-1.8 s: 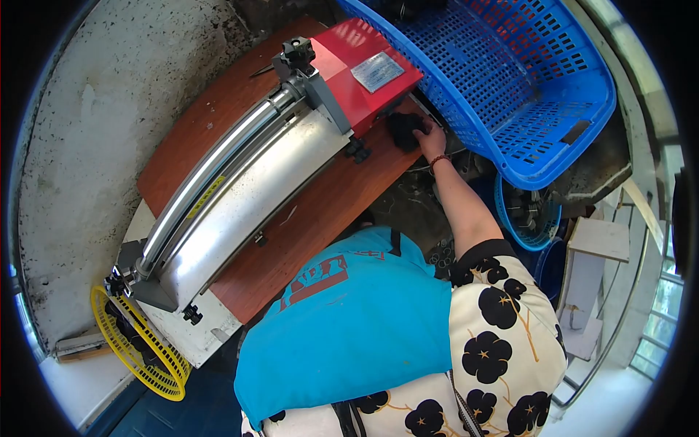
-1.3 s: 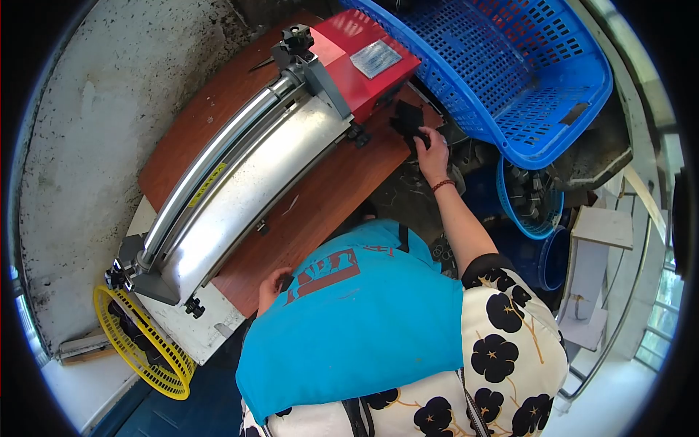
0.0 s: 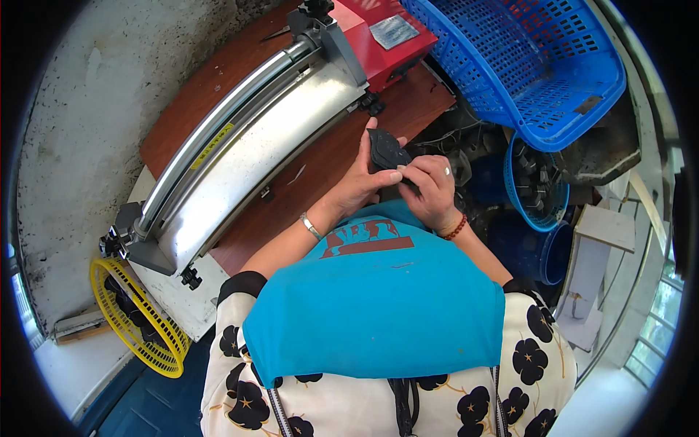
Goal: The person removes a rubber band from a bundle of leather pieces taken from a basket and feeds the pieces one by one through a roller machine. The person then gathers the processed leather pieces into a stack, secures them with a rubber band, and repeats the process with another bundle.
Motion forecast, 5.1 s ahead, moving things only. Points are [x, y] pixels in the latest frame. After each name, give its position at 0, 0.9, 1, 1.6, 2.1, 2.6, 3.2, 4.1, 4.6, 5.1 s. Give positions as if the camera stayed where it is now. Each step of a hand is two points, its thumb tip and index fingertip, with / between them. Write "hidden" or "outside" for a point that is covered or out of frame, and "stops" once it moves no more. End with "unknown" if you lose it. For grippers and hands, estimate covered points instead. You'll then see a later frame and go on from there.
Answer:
small stack of black leather pieces: [388, 153] [393, 155] [407, 132] [408, 104] stops
thick bundle of black leather pieces: hidden hidden hidden outside outside outside [307, 9] [303, 141] [303, 162] [308, 184]
pale rubber band: hidden hidden hidden outside outside outside outside [317, 123] [320, 149] [326, 179]
left hand: [395, 173]/[377, 123] [346, 171]/[366, 162] [342, 181]/[357, 175] [357, 163]/[364, 154] [348, 157]/[347, 147] [328, 164]/[326, 155] [319, 159]/[281, 44] [288, 143]/[294, 108] [297, 164]/[308, 125] [297, 180]/[321, 154]
right hand: [404, 181]/[403, 168] [397, 163]/[401, 153] [414, 135]/[415, 131] [433, 123]/[424, 108] outside outside [341, 67]/[332, 36] [349, 126]/[340, 113] [347, 147]/[348, 143] [358, 180]/[358, 179]

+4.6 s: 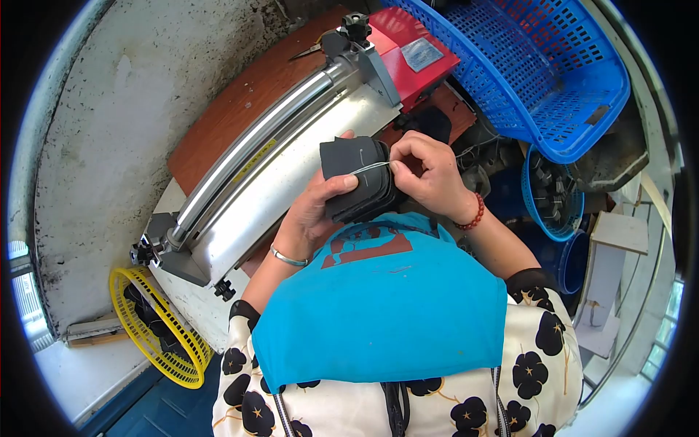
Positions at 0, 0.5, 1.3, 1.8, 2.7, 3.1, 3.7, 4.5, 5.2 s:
thick bundle of black leather pieces: [358, 177] [363, 197] [390, 239] [400, 239] [401, 222] [383, 198] [363, 189] stops
pale rubber band: [372, 166] [378, 193] [399, 232] [415, 238] [393, 161] [388, 146] stops
left hand: [353, 179]/[354, 143] [351, 194]/[366, 170] [379, 253]/[402, 202] [395, 250]/[411, 203] [398, 232]/[403, 184] [390, 199]/[379, 184] [364, 194]/[356, 191] [350, 200]/[346, 199] [350, 204]/[345, 197]
right hand: [395, 164]/[396, 161] [406, 194]/[405, 193] [419, 221]/[426, 219] [434, 256]/[443, 240] [412, 131]/[418, 139] [408, 145]/[413, 142] [437, 316]/[404, 300] [518, 383]/[469, 381] [376, 199]/[383, 181]

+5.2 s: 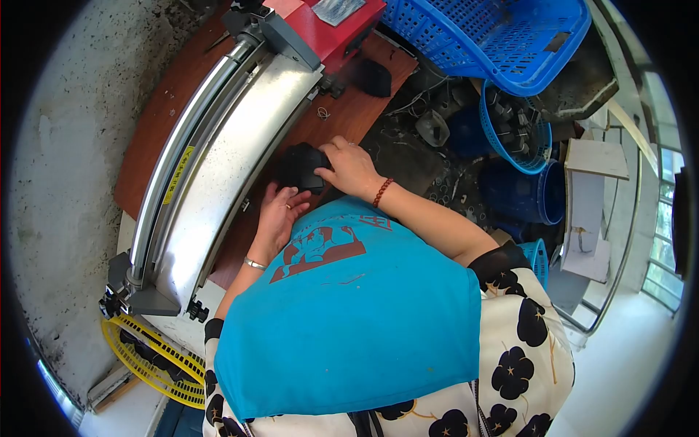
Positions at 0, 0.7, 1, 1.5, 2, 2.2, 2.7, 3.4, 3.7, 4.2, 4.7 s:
few black leather pieces: hidden hidden [313, 165] [306, 174] [294, 166] [286, 140] [272, 111] [265, 102] [259, 101] [255, 101] [243, 94]
left hand: [292, 188]/[287, 180] [291, 194]/[273, 177] [295, 210]/[279, 175] [274, 173]/[276, 156] [258, 158]/[260, 142] [248, 152]/[230, 117] [224, 111]/[224, 83] [208, 65]/[211, 69] [181, 60]/[190, 42] [178, 69]/[185, 61] [210, 63]/[209, 74]
right hand: [320, 175]/[323, 153] [313, 170]/[312, 155] [318, 151]/[316, 139] [310, 194]/[306, 150] [304, 182]/[297, 162] [298, 144]/[294, 139] [274, 104]/[282, 112] [256, 83]/[271, 95] [262, 89]/[273, 97] [263, 90]/[274, 96] [243, 76]/[267, 83]

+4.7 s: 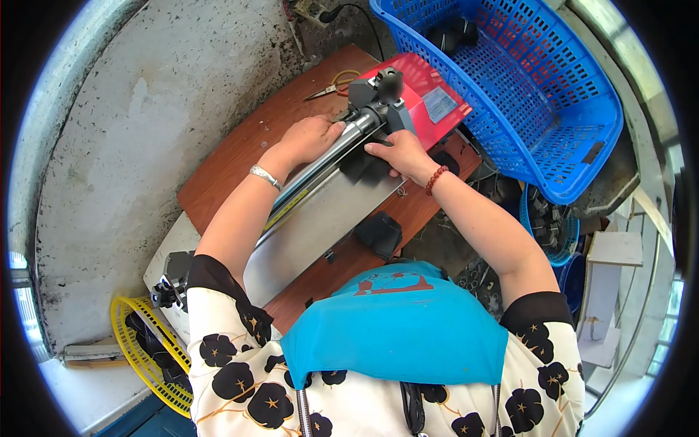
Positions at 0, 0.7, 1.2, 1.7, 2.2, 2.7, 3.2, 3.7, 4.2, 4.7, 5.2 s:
few black leather pieces: [363, 163] [326, 122] [298, 104] [316, 124] [309, 103] [303, 94] [332, 123] hidden hidden hidden hidden
fanned bunch of black leather pieces: hidden hidden hidden hidden hidden [386, 192] [370, 182] [376, 176] [375, 184] [373, 180] [370, 163]
left hand: [342, 125]/[331, 132] [319, 130]/[323, 129] [286, 110]/[293, 100] [309, 119]/[309, 117] [299, 107]/[296, 92] [287, 104]/[301, 93] [325, 131]/[326, 134] [308, 108]/[313, 89] [313, 114]/[317, 107] [333, 124]/[325, 130] [322, 134]/[324, 136]
right hand: [368, 149]/[382, 160] [377, 158]/[376, 167] [390, 242]/[396, 219] [389, 242]/[395, 218] [391, 236]/[396, 221] [400, 179]/[402, 187] [374, 160]/[393, 172] [385, 163]/[397, 169] [382, 167]/[390, 168] [380, 154]/[392, 162] [380, 148]/[391, 157]

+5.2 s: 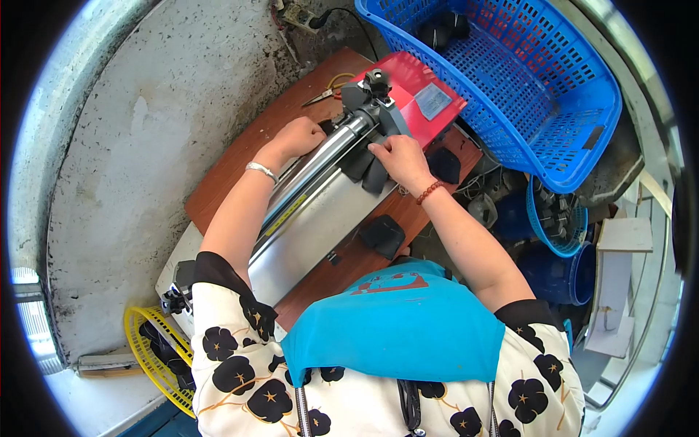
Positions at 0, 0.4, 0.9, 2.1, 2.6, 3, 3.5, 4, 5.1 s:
fanned bunch of black leather pieces: [364, 165] [367, 175] [361, 162] [272, 150] [259, 147] stops
fanned bunch of black leather pieces: hidden hidden hidden hidden [383, 185] [377, 176] [372, 180] [375, 181] [364, 181]
left hand: [318, 139]/[321, 141] [301, 118]/[315, 107] [332, 126]/[324, 135] [269, 155]/[270, 143] [322, 134]/[330, 122] [334, 129]/[330, 139] [325, 132]/[329, 134] [305, 118]/[312, 99] [319, 137]/[318, 138]
right hand: [374, 149]/[386, 157] [376, 156]/[382, 152] [370, 141]/[376, 138] [394, 232]/[393, 221] [383, 171]/[399, 184] [366, 158]/[387, 168] [365, 152]/[383, 154] [377, 165]/[388, 163] [371, 155]/[382, 158]

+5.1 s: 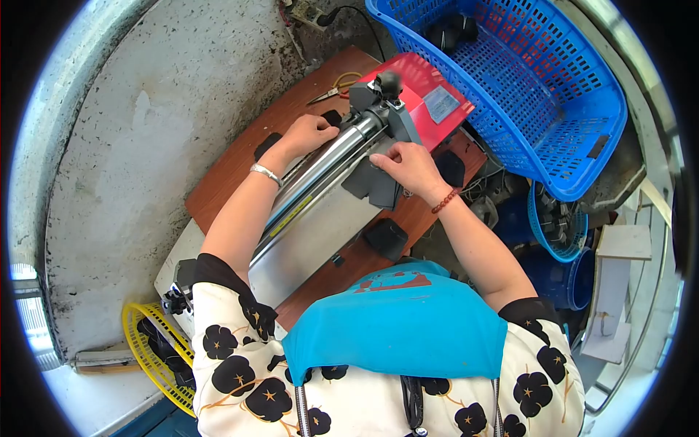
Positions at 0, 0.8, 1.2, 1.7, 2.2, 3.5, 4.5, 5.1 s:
fanned bunch of black leather pieces: [371, 184] [374, 179] [375, 180] [370, 172] [365, 171] [277, 148] [267, 147] [267, 147]
left hand: [326, 137]/[325, 138] [310, 123]/[313, 104] [324, 132]/[324, 127] [334, 132]/[338, 137] [340, 129]/[331, 136] [272, 164]/[272, 153] [323, 120]/[320, 113] [330, 129]/[325, 130]
right hand: [379, 158]/[390, 161] [384, 166]/[395, 170] [378, 157]/[389, 161] [370, 150]/[380, 142] [384, 174]/[379, 169] [398, 238]/[399, 225] [381, 169]/[385, 177] [375, 159]/[393, 162]

